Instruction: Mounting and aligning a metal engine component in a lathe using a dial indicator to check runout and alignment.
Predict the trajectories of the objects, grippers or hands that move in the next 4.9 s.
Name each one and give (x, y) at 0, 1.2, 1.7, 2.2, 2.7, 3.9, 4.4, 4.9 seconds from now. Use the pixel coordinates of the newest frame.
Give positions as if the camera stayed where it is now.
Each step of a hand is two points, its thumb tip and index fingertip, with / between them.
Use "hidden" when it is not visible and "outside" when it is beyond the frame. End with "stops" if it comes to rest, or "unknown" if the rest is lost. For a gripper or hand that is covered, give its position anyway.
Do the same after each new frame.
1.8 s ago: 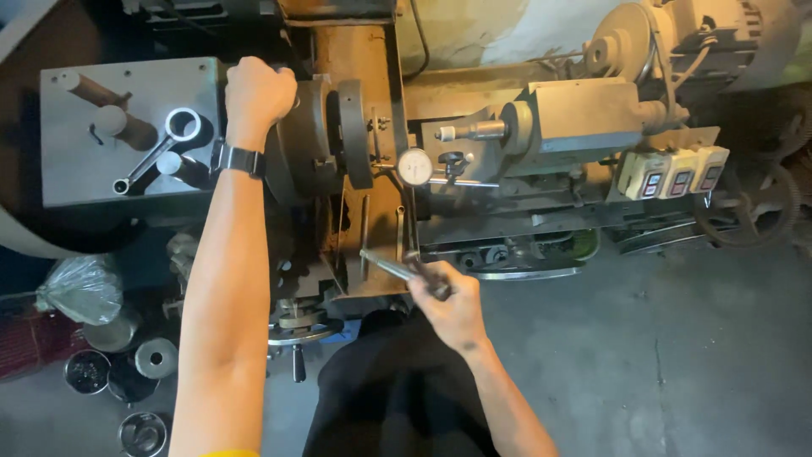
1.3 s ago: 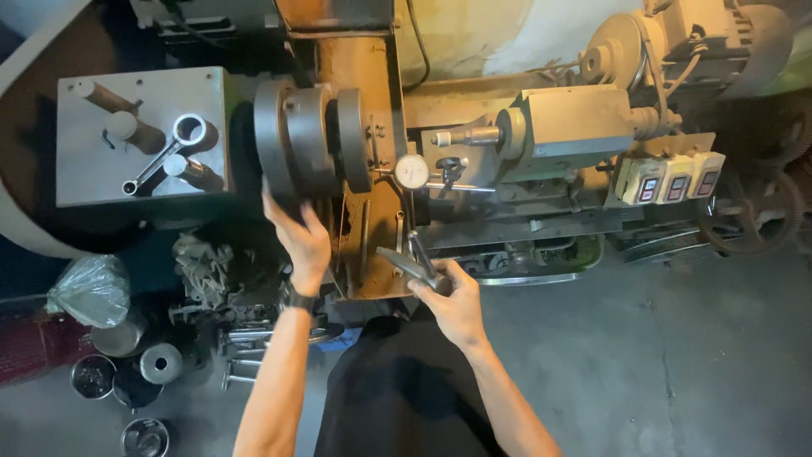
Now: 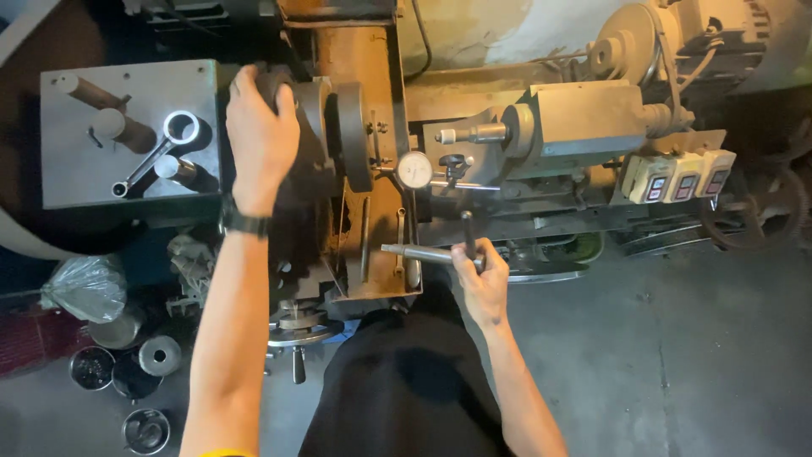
T-handle chuck key: (444, 254) (465, 193) (445, 198) (423, 254) (423, 256) (419, 267) (431, 274) (422, 270)
left hand: (285, 90)/(252, 64) (283, 78)/(254, 75) (284, 81)/(253, 78) (285, 77)/(263, 84) (305, 198)/(265, 180) (309, 211)/(263, 192) (291, 80)/(258, 69) (309, 213)/(262, 193)
right hand: (455, 251)/(457, 256) (472, 187)/(475, 194) (456, 188)/(459, 195) (435, 249)/(438, 254) (430, 253)/(433, 258) (426, 269)/(429, 272) (436, 273)/(440, 278) (428, 269)/(432, 272)

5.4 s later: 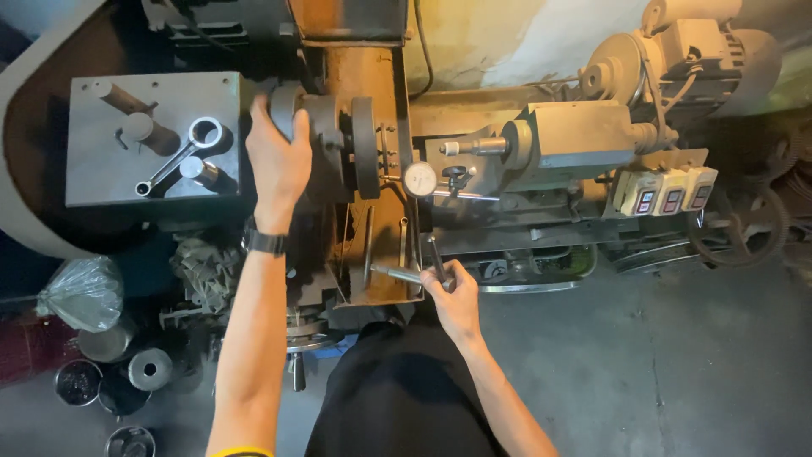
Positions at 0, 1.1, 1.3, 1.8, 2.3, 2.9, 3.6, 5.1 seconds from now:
T-handle chuck key: (419, 275) (396, 263) (372, 249) (354, 235) (347, 239) (387, 267) (391, 270) (407, 213)
left hand: (301, 119)/(264, 93) (298, 109)/(281, 95) (298, 111)/(282, 95) (299, 111)/(282, 94) (301, 111)/(283, 93) (304, 93)/(279, 97) (320, 227)/(284, 207) (294, 102)/(267, 86)
right hand: (425, 275)/(430, 279) (390, 308)/(393, 294) (363, 289)/(370, 277) (333, 267)/(342, 258) (330, 264)/(337, 258) (373, 305)/(381, 293) (381, 308)/(389, 300) (406, 223)/(409, 202)

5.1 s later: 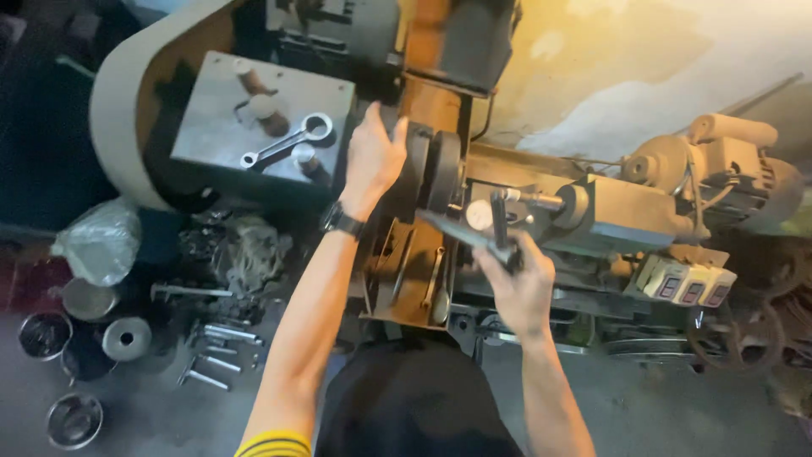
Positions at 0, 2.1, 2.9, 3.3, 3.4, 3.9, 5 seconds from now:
T-handle chuck key: (482, 241) hidden (524, 297) (497, 264) (493, 236) (426, 126) (391, 106)
round lathe chuck with fixture: (409, 169) (355, 179) (396, 169) (406, 165) (406, 160) (400, 165) (445, 141)
left hand: (397, 120)/(374, 101) (453, 201)/(419, 207) (399, 112)/(376, 114) (389, 147)/(366, 124) (382, 177)/(358, 143) (373, 195)/(352, 160) (363, 111)/(328, 86)

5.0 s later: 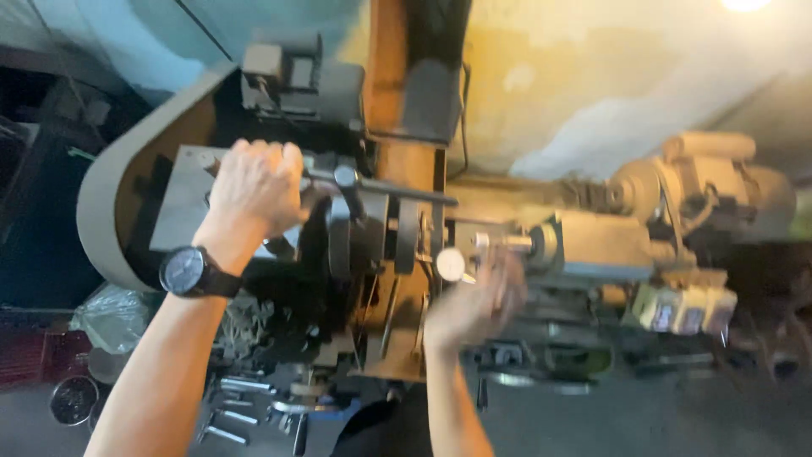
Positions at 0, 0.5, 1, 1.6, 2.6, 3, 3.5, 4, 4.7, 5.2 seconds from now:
T-handle chuck key: (348, 180) (353, 226) (475, 265) (527, 294) (480, 406) outside outside outside (433, 407) hidden
large chrome carriage handwheel: (533, 378) (533, 378) (533, 378) (533, 378) (533, 378) (533, 378) (519, 368) (530, 364) stops
left hand: (322, 188)/(286, 172) (343, 231)/(298, 220) (355, 217)/(336, 196) (362, 232)/(341, 211) (464, 413)/(466, 376) outside outside outside (420, 435)/(416, 433) (426, 376)/(422, 369)
right hand: (477, 248)/(493, 229) (430, 222)/(450, 187) (465, 277)/(471, 265) (521, 302)/(526, 297) (503, 422)/(499, 403) (532, 431)/(529, 421) (469, 391)/(471, 397) (600, 415)/(601, 410) (440, 413)/(437, 403) (437, 276)/(442, 267)

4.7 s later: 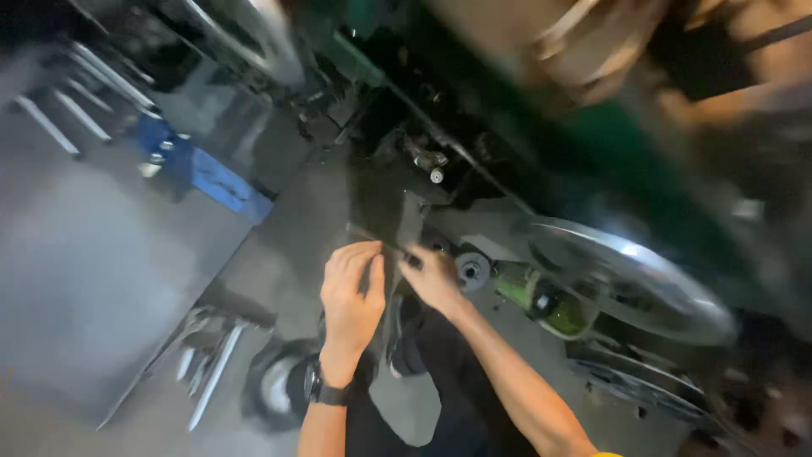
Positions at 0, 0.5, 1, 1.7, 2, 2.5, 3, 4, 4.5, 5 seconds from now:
left hand: (380, 264)/(378, 255) (395, 217)/(394, 203) (387, 225)/(385, 219) (387, 226)/(386, 220) (396, 225)/(393, 218) (378, 255)/(378, 242) (739, 357)/(722, 315) (606, 69)/(590, 70) (599, 92)/(597, 68) outside
right hand: (402, 265)/(403, 250) (472, 117)/(486, 109) (480, 104)/(485, 93) (475, 109)/(480, 101) (461, 121)/(466, 118) (389, 254)/(388, 245) outside outside outside outside

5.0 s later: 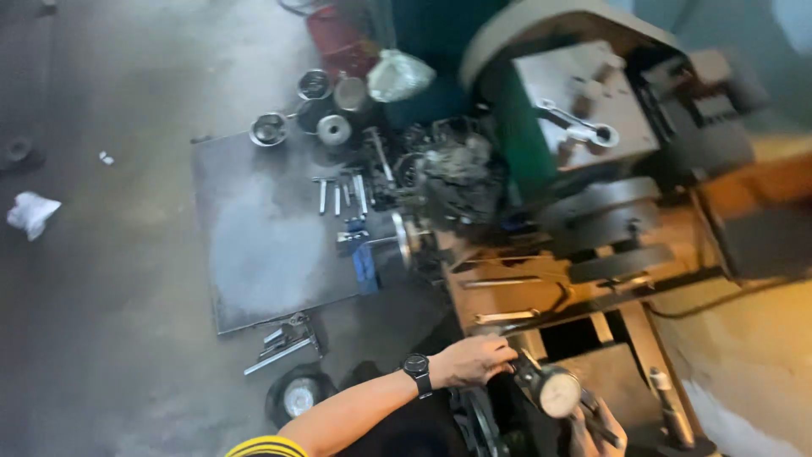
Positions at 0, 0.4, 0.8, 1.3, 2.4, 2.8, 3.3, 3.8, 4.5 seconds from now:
dial indicator on magnetic stand: (556, 388) (329, 406) (182, 450) (211, 304) (361, 224) (380, 235) (380, 237) (371, 215) (371, 215)
left hand: (508, 374)/(512, 361) (333, 338)/(345, 354) (243, 356)/(261, 369) (238, 260)/(258, 270) (342, 197)/(347, 200) (352, 192)/(358, 195) (352, 194)/(357, 197) (314, 216)/(317, 221) (417, 275)/(426, 280)
right hand: (570, 406)/(573, 396) (351, 399)/(357, 374) (198, 417)/(218, 389) (227, 274)/(259, 258) (382, 218)/(378, 217) (398, 233)/(398, 230) (398, 234)/(400, 234) (348, 251)/(344, 251) (402, 329)/(402, 321)

